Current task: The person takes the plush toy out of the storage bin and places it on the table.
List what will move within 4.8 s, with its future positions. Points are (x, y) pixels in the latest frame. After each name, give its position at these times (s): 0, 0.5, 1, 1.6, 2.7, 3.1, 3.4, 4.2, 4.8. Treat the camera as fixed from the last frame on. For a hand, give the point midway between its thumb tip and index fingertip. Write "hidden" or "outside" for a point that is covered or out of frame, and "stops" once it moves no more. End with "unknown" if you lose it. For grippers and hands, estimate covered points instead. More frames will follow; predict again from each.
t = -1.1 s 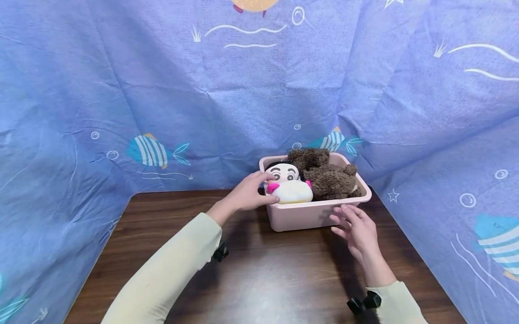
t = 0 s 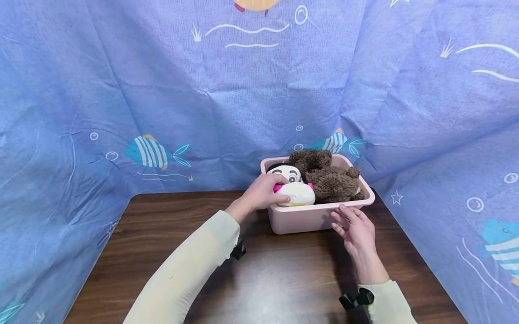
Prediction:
pink and white panda plush with yellow glasses: (296, 196) (296, 195) (283, 168) (208, 175) (172, 187) stops
Shin-chan boy doll with striped shirt: (287, 176) (287, 176) (287, 176) (287, 176) (287, 176) (287, 176) (287, 176) (287, 176) (293, 189)
left hand: (290, 194) (292, 185) (271, 143) (196, 154) (156, 167) (152, 156) (167, 145) (275, 168) (287, 173)

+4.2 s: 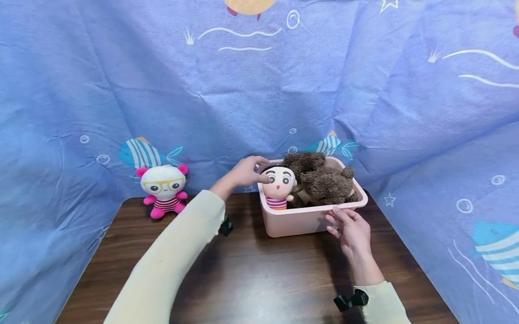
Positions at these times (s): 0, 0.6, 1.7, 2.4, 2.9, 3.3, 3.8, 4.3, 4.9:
Shin-chan boy doll with striped shirt: (277, 188) (286, 190) (284, 187) (251, 155) (229, 168) (229, 186) (230, 188) (231, 189) (239, 189)
left hand: (270, 171) (281, 176) (282, 166) (236, 133) (217, 151) (219, 168) (219, 171) (221, 167) (269, 159)

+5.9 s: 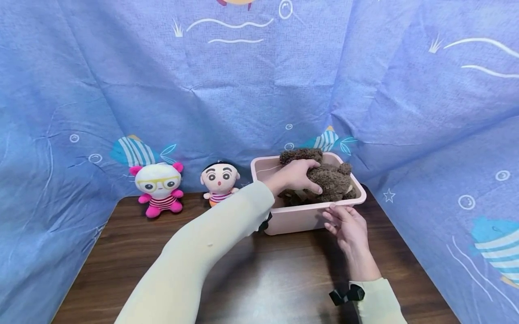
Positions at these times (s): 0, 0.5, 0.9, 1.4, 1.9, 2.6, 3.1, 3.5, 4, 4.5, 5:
brown teddy bear in beige shirt: (328, 185) (328, 186) (329, 186) (328, 183) (319, 174) (300, 156) (254, 160) (210, 166) (161, 203) (142, 223) (146, 230)
left hand: (323, 177) (323, 176) (322, 175) (328, 162) (324, 141) (298, 112) (235, 113) (175, 127) (135, 164) (109, 188) (125, 196)

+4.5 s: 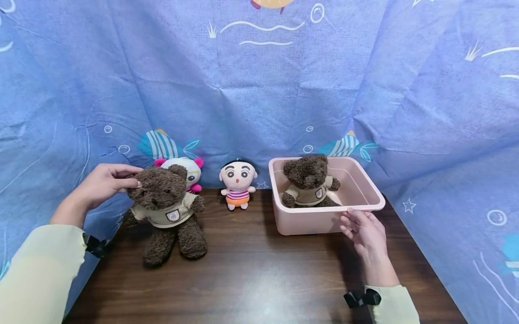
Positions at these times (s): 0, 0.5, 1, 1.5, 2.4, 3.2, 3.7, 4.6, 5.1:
brown teddy bear in beige shirt: (166, 212) (170, 220) (174, 221) (176, 220) stops
brown teddy bear in beige shirt: (308, 188) (308, 188) (308, 188) (308, 188) (308, 188) (308, 188) (322, 184) (321, 188) (325, 184)
left hand: (139, 178) (152, 186) (161, 192) (161, 190) (187, 165) (296, 157) (311, 167) (312, 170) (319, 162)

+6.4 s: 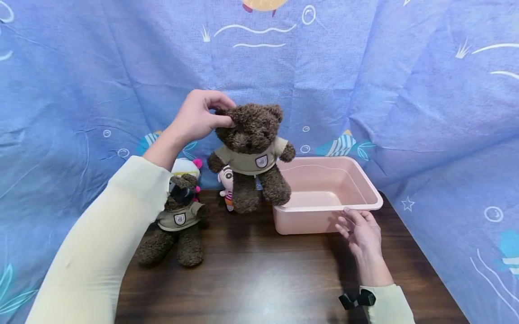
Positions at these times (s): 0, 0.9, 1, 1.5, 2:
brown teddy bear in beige shirt: (251, 157) (231, 204) (231, 210) (231, 226) (231, 224)
left hand: (234, 114) (214, 167) (216, 174) (221, 192) (222, 191)

